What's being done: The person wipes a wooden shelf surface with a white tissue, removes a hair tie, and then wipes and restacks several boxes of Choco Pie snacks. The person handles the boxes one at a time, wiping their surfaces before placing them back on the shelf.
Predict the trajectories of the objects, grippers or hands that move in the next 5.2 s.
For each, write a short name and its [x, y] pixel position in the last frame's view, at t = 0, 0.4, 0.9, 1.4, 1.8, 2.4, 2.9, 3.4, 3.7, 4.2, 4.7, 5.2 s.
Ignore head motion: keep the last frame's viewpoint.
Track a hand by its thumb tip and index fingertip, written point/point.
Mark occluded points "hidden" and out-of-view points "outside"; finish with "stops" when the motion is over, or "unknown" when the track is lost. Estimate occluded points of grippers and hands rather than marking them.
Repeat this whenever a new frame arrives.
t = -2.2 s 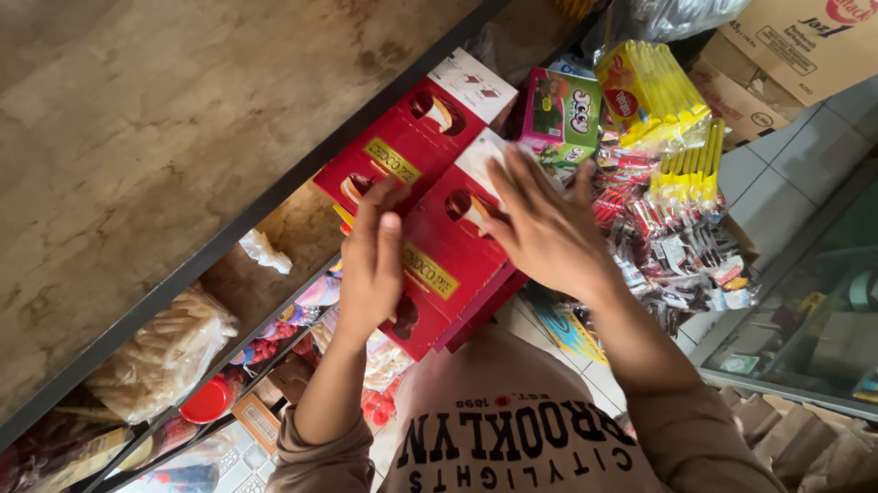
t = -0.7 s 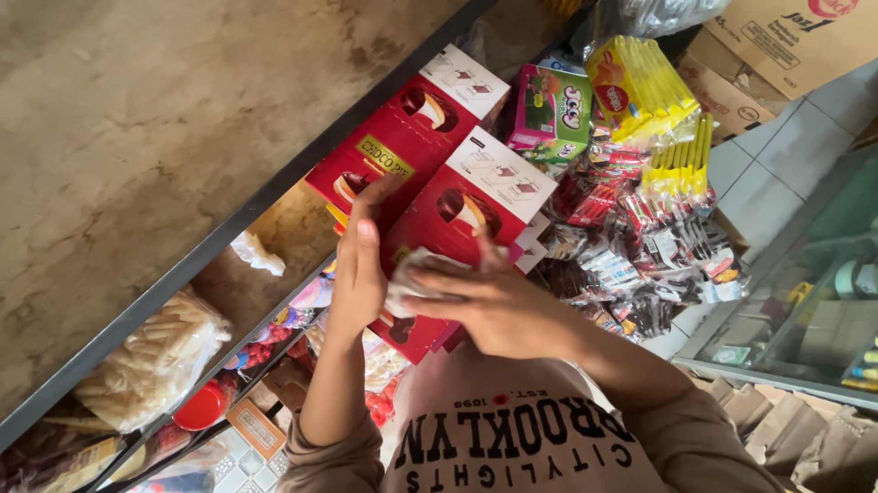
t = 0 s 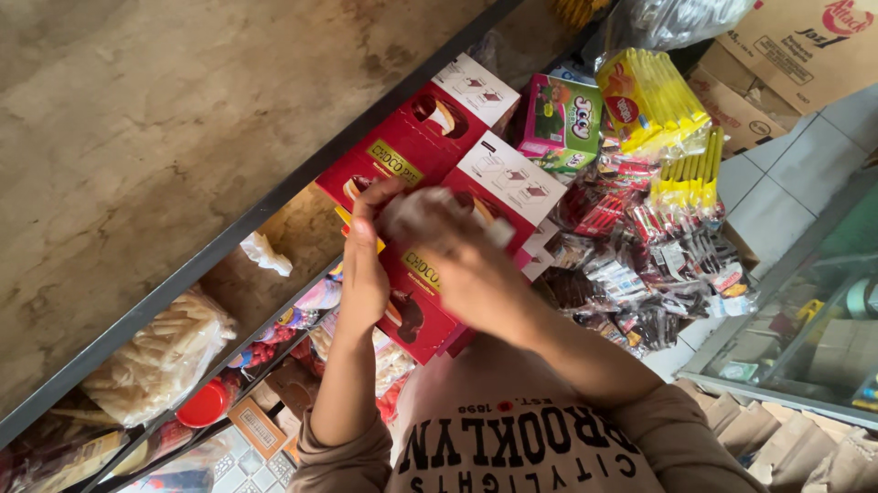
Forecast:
red Choco Pie box: [460, 246] [467, 241] [463, 236] [464, 241] [471, 244] [457, 250] [451, 252] [466, 275] [454, 286] [418, 268] [396, 271] [406, 270]
crumpled white tissue: [423, 214] [466, 279] [491, 278] [529, 241] [491, 190] [469, 202] [416, 200] [423, 301] [516, 190] [354, 347] [454, 191] [357, 309]
left hand: [358, 218]/[400, 186] [425, 226]/[431, 189] [480, 253]/[475, 193] [475, 257]/[477, 199] [463, 244]/[432, 174] [313, 223]/[323, 185] [324, 304]/[329, 265] [358, 334]/[356, 290] [443, 371]/[394, 313] [390, 364]/[316, 300] [379, 328]/[310, 284] [397, 329]/[326, 280]
right hand: [448, 263]/[404, 234] [515, 292]/[471, 298] [479, 292]/[476, 278] [518, 262]/[512, 256] [498, 225]/[493, 202] [480, 245]/[468, 222] [416, 251]/[402, 212] [447, 345]/[439, 342] [500, 234]/[492, 212] [383, 372]/[358, 361] [455, 224]/[442, 201] [393, 336]/[354, 319]

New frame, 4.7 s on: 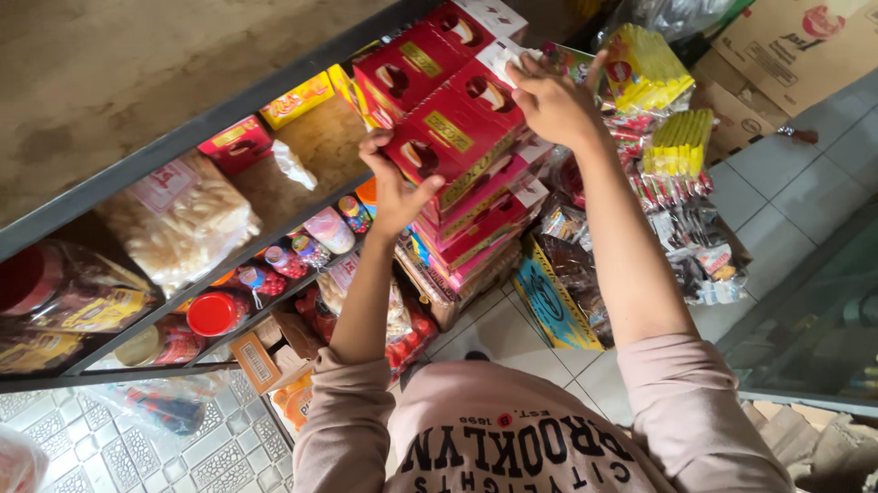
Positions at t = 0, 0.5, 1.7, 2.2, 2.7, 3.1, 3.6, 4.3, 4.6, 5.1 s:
red Choco Pie box: [462, 123] [471, 121] [466, 144] [339, 94] [348, 103] [314, 54] [198, 18] outside outside outside
crumpled white tissue: [514, 63] [429, 148] [438, 168] [447, 214] [425, 193] [380, 180] [289, 149] [139, 98] [74, 136] [38, 148]
left hand: [442, 178]/[385, 136] [456, 182]/[398, 135] [404, 188]/[359, 142] [350, 212]/[243, 188] [367, 246]/[314, 234] [322, 237]/[255, 199] [186, 147]/[163, 121] [19, 125]/outside outside outside
right hand: [513, 93]/[501, 77] [456, 178]/[425, 158] [454, 211]/[441, 182] [464, 199]/[448, 192] [431, 133]/[402, 135] [363, 147]/[369, 85] [277, 103]/[258, 65] [104, 95]/[85, 21] [24, 121]/outside outside

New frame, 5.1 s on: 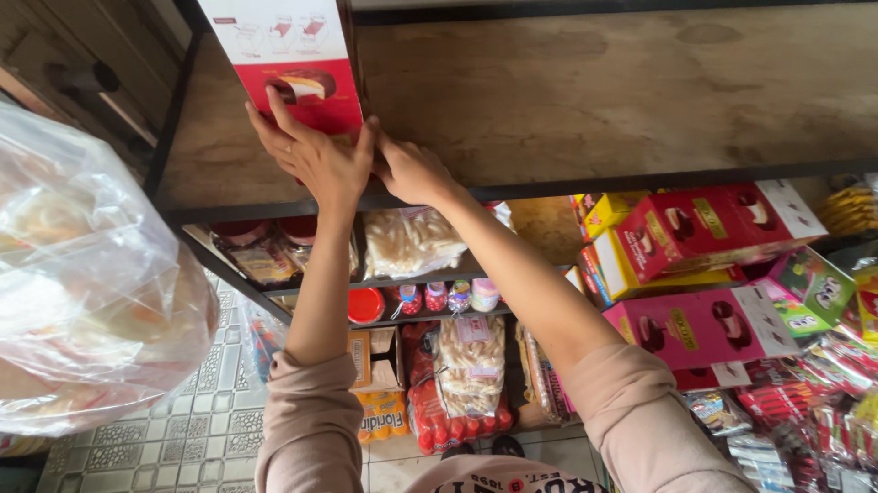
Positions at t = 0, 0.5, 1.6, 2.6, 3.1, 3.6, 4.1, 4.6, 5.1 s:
red Choco Pie box: [295, 66] [215, 40] [231, 41] [214, 19] [214, 19] [214, 19] hidden hidden hidden
red Choco Pie box: [718, 226] [718, 226] [718, 226] [718, 226] [718, 226] [718, 226] [718, 226] [718, 226] [751, 206]
crumpled white tissue: [419, 158] [388, 153] [353, 133] [362, 124] [369, 126] [471, 169] [644, 229] [797, 282] [805, 187]
left hand: [371, 120]/[264, 93] [286, 77]/[178, 48] [251, 28]/[153, 2] [273, 87]/[262, 88] [298, 129]/[291, 121] [390, 162]/[390, 155] [559, 225]/[563, 208] [698, 367]/[676, 273] [731, 255]/[700, 172]
right hand: [376, 167]/[370, 124] [321, 159]/[300, 112] [319, 123]/[288, 78] [301, 118]/[295, 109] [313, 128]/[301, 118] [399, 160]/[401, 150] [561, 228]/[567, 217] [802, 300]/[800, 276] [809, 225]/[808, 201]

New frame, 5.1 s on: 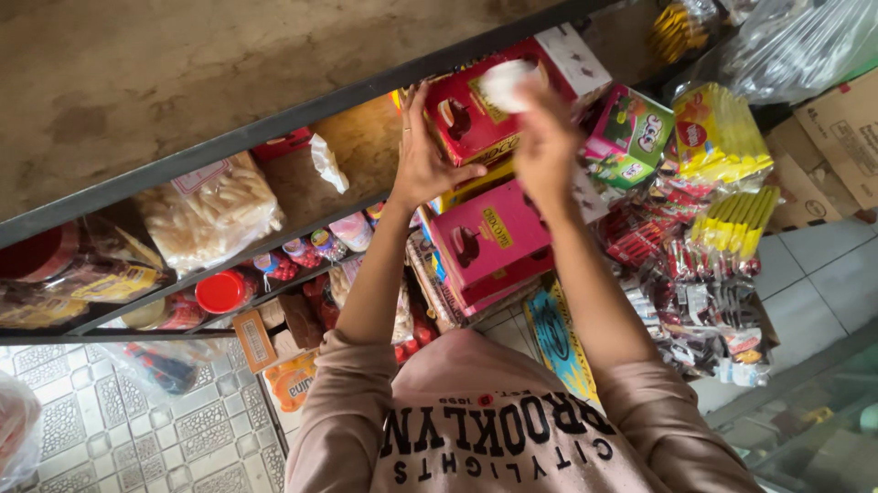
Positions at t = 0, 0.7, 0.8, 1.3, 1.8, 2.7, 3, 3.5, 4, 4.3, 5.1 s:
red Choco Pie box: [510, 96] [509, 100] [506, 96] [499, 99] [491, 121] [469, 131] [478, 128] [407, 161] [355, 199] [372, 211] [353, 167]
crumpled white tissue: [508, 85] [444, 108] [437, 107] [431, 107] [579, 79] [450, 139] [445, 196] [532, 134] [501, 151] [488, 158] [488, 158]
left hand: [480, 169]/[417, 88] [467, 160]/[422, 92] [470, 160]/[418, 92] [462, 155]/[410, 91] [466, 138]/[427, 104] [387, 163]/[359, 146] [377, 169]/[357, 155] [372, 209]/[315, 178] [311, 294]/[252, 220] [312, 304]/[250, 206] [313, 314]/[235, 255]
right hand: [524, 124]/[511, 101] [450, 152]/[444, 121] [453, 150]/[443, 120] [444, 150]/[433, 129] [584, 117]/[596, 81] [462, 191]/[439, 174] [468, 234]/[447, 222] [533, 176]/[521, 156] [489, 150]/[486, 136] [472, 148]/[472, 110] [389, 253]/[460, 107]

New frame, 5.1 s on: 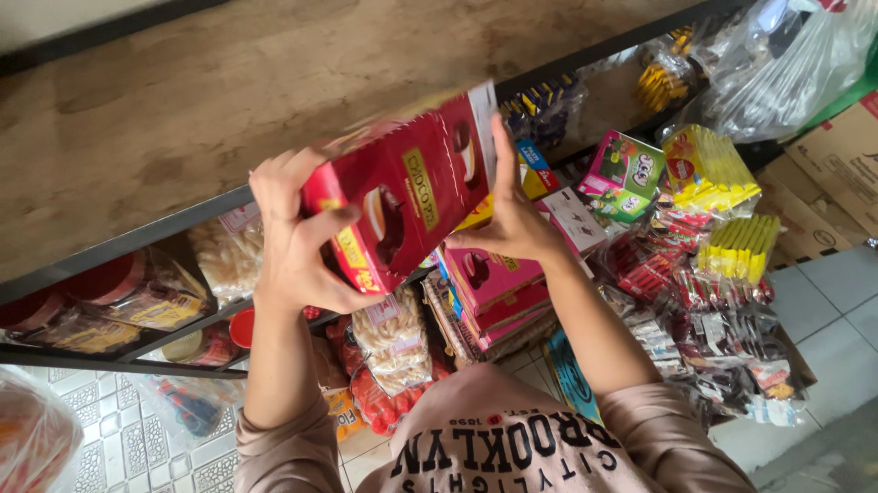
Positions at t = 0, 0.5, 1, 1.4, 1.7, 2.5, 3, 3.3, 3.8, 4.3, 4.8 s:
red Choco Pie box: [405, 185] [403, 158] [377, 165] [287, 68] [254, 61] [235, 67] [243, 92] [245, 94] [93, 102] outside outside
left hand: [394, 280]/[353, 210] [401, 299]/[352, 305] [344, 203]/[292, 169] [303, 140]/[237, 94] [283, 128]/[213, 87] [281, 120]/[180, 101] [293, 128]/[174, 111] [297, 136]/[172, 114] [193, 155]/[46, 154] [10, 159]/outside outside
right hand: [447, 240]/[504, 118] [436, 211]/[418, 187] [398, 212]/[389, 183] [335, 134]/[328, 91] [318, 124]/[327, 53] [323, 144]/[319, 97] [324, 150]/[319, 106] [329, 150]/[314, 110] [229, 167]/[211, 158] [80, 187]/[19, 149] outside

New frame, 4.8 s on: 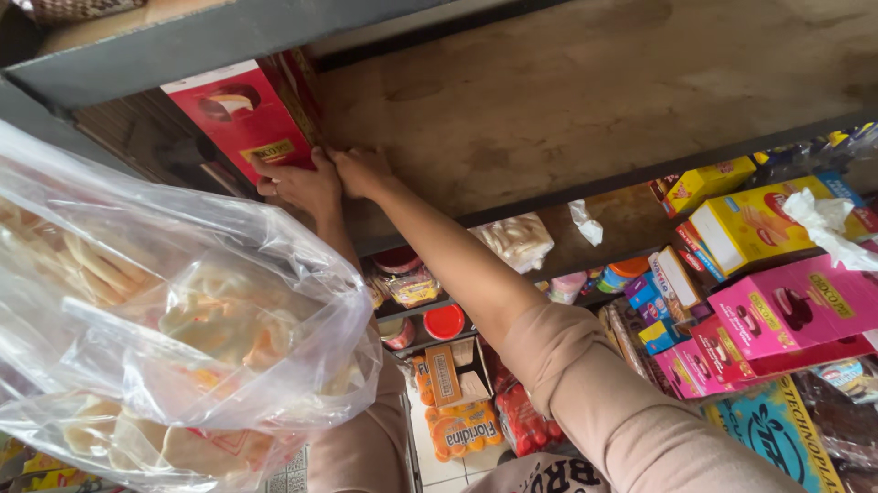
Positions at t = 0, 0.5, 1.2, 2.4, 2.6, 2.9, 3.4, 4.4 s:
crumpled white tissue: [827, 226] [827, 226] [827, 226] [854, 246] [853, 248] outside [852, 306] [848, 336]
left hand: [316, 152]/[244, 158] [330, 154]/[288, 141] [604, 152]/[608, 130] [855, 281]/[854, 252] [860, 279]/[868, 254] outside/[876, 254] outside/[847, 298] outside
right hand: [333, 172]/[320, 143] [362, 183]/[341, 155] [609, 168]/[611, 150] [846, 294]/[855, 263] [860, 271]/[871, 240] outside [855, 335]/[849, 305] [862, 372]/[832, 347]

